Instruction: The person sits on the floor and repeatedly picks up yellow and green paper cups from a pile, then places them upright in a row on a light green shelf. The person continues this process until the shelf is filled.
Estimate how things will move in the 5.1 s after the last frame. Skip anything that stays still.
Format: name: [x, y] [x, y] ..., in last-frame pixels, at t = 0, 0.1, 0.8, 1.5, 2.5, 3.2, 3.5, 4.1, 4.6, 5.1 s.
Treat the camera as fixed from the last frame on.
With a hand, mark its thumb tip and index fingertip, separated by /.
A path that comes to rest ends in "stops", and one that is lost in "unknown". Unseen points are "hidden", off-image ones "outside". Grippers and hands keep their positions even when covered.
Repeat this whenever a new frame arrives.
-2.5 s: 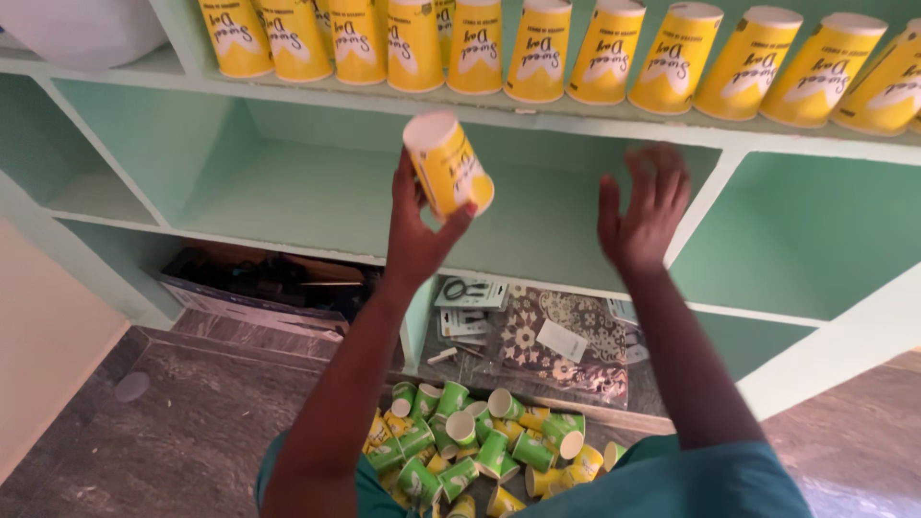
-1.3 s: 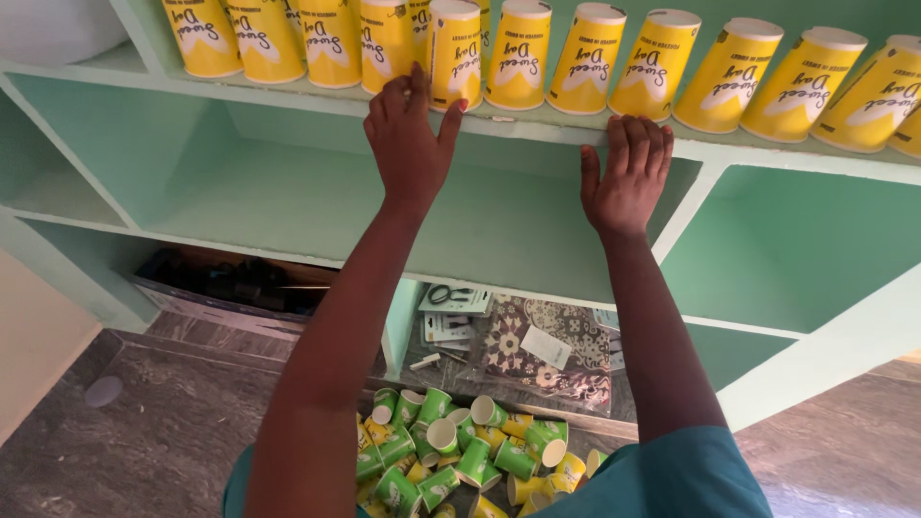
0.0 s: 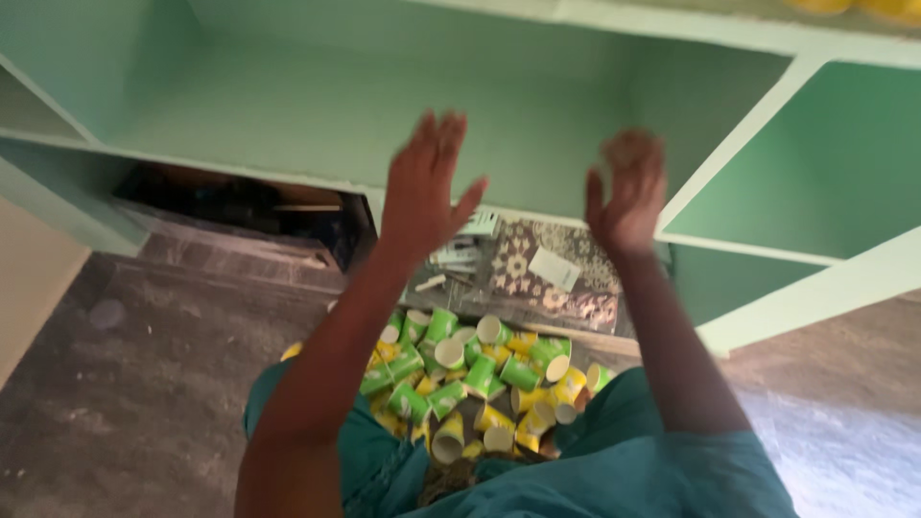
yellow paper cup: hidden hidden hidden hidden [485, 284] [509, 257] [502, 155] outside outside outside
left hand: [481, 186]/[457, 125] [474, 226]/[457, 173] [442, 325]/[437, 301] [439, 340]/[436, 314] [485, 325]/[470, 288] [537, 275]/[493, 236] [531, 193]/[441, 133] [575, 22]/outside [572, 51]/outside [561, 79]/[538, 10]
right hand: [592, 171]/[606, 146] [563, 214]/[570, 195] [501, 343]/[503, 344] [480, 317]/[480, 319] [514, 308]/[514, 302] [517, 302]/[522, 299] [624, 201]/[670, 199] [697, 67]/[754, 27] [699, 63]/[757, 24] [712, 75]/[763, 31]

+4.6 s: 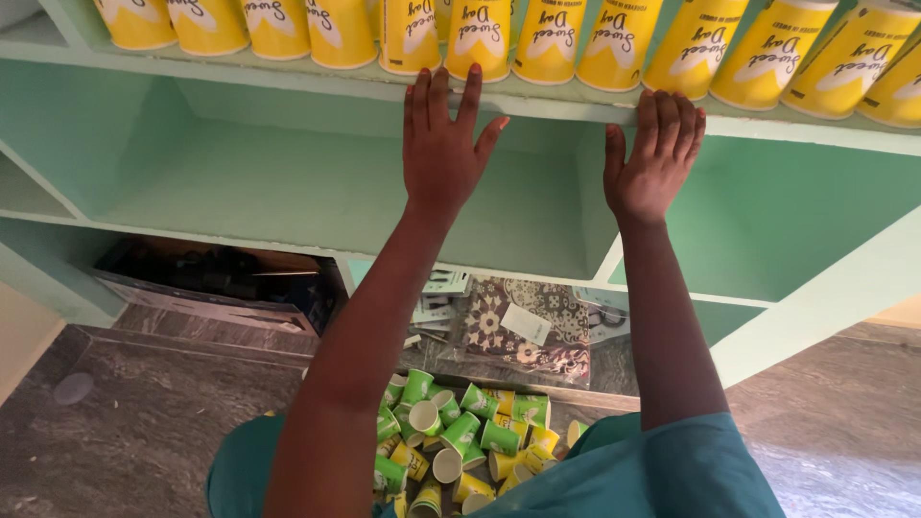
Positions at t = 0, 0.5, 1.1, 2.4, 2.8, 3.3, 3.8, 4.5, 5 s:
yellow paper cup: hidden hidden hidden hidden [428, 402] [454, 332] [480, 323] [632, 208] [621, 100]
left hand: [503, 117]/[472, 65] [498, 139]/[470, 86] [423, 381]/[417, 357] [417, 379]/[409, 350] [419, 372]/[412, 349] [448, 376]/[437, 325] [484, 348]/[472, 305] [513, 169]/[497, 112] [502, 167]/[498, 108]
right hand: [610, 123]/[648, 92] [623, 132]/[655, 97] [474, 394]/[476, 388] [425, 461]/[421, 441] [451, 402]/[450, 397] [480, 356]/[479, 350] [492, 360]/[508, 333] [586, 245]/[681, 213] [572, 134]/[651, 114]

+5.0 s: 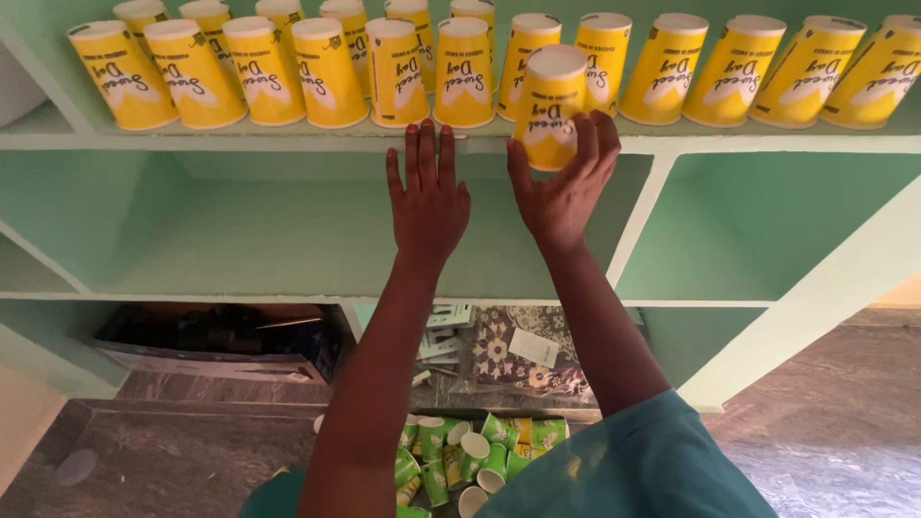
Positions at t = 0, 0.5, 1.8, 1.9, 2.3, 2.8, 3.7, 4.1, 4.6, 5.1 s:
yellow paper cup: [551, 108] [539, 83] [527, 92] stops
yellow paper cup: hidden hidden hidden hidden hidden hidden [449, 440] [444, 405] [449, 383] [493, 363]
left hand: [459, 184]/[443, 127] [461, 181]/[443, 125] [456, 178]/[437, 120] [455, 182]/[436, 123] [429, 334]/[416, 298] [424, 412]/[414, 382] [412, 418]/[399, 391] [425, 416]/[408, 402] [447, 411]/[449, 376] [485, 395]/[482, 350]
right hand: [516, 144]/[582, 118] [497, 142]/[554, 112] [508, 156]/[538, 121] [512, 161]/[539, 124] [493, 314]/[502, 291] [466, 449]/[469, 442] [439, 449]/[440, 440] [456, 437]/[452, 424] [480, 420]/[474, 407] [500, 403]/[518, 361]

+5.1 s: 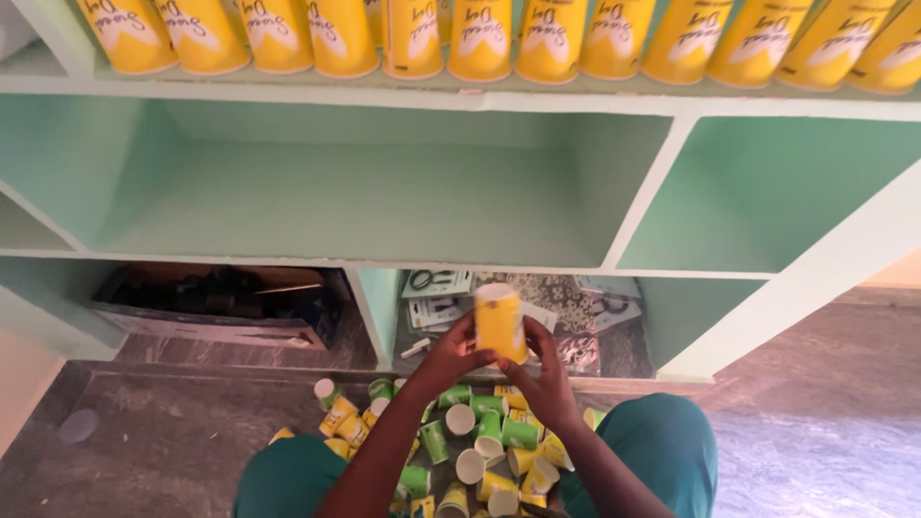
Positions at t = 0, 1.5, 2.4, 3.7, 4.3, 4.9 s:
yellow paper cup: [499, 324] [639, 43] [624, 27] stops
yellow paper cup: [516, 383] [516, 383] [516, 383] [516, 383] [502, 373] [487, 370]
left hand: [491, 355]/[487, 311] [527, 151]/[531, 96] [525, 150]/[526, 91] [446, 382]/[433, 384] [432, 390]/[425, 379] [441, 393]/[432, 384]
right hand: [506, 363]/[526, 322] [601, 90]/[660, 58] [583, 110]/[630, 78] [518, 361]/[513, 362] [504, 360]/[503, 360] [508, 361]/[505, 363]

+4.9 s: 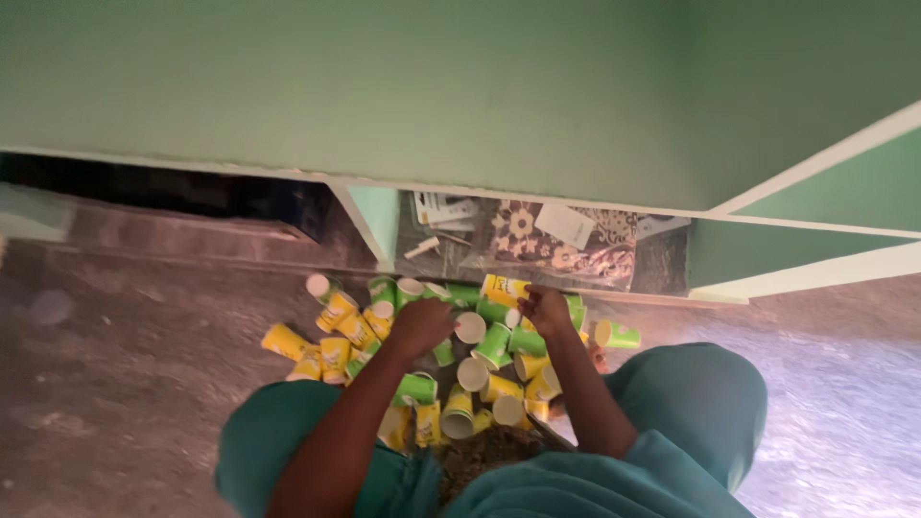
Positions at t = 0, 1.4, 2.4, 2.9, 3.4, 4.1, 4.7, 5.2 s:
yellow paper cup: [505, 291] [772, 280] outside outside outside stops
left hand: [458, 328]/[447, 313] [753, 299]/[732, 181] [699, 65]/outside [706, 65]/outside [704, 62]/outside [689, 99]/outside [470, 343]/[476, 336] [482, 347]/[478, 332]
right hand: [531, 283]/[526, 284] [749, 353]/[827, 290] outside outside outside [918, 58]/outside [538, 299]/[546, 294] [561, 370]/[575, 346]

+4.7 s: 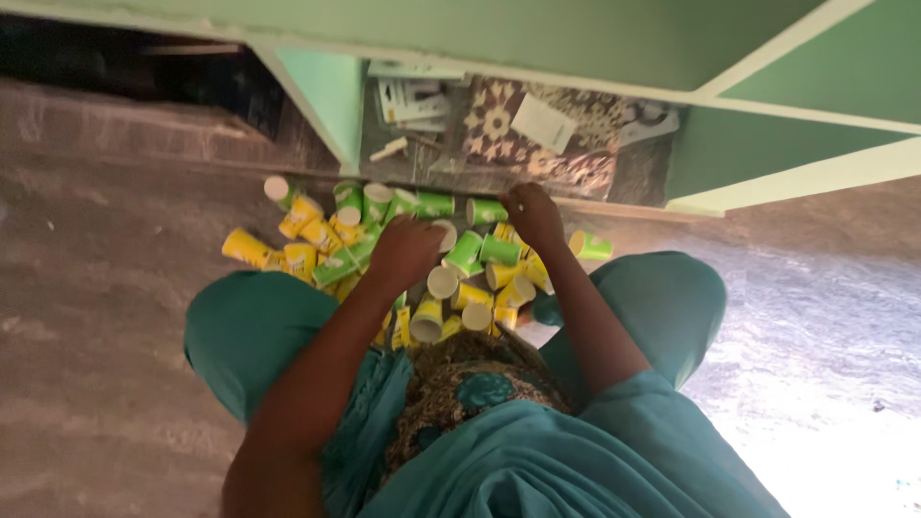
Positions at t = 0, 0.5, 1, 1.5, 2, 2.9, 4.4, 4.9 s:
yellow paper cup: hidden [532, 259] [477, 218] [489, 225] [613, 187] outside outside hidden
left hand: [433, 242]/[439, 236] [446, 248]/[442, 234] [449, 248]/[450, 211] [500, 262]/[480, 193] [583, 191]/[581, 134] outside [676, 46]/outside [446, 252]/[437, 234]
right hand: [506, 203]/[514, 199] [529, 282]/[544, 259] [485, 233]/[495, 199] [506, 244]/[514, 186] [596, 241]/[644, 182] outside outside [497, 218]/[510, 207]

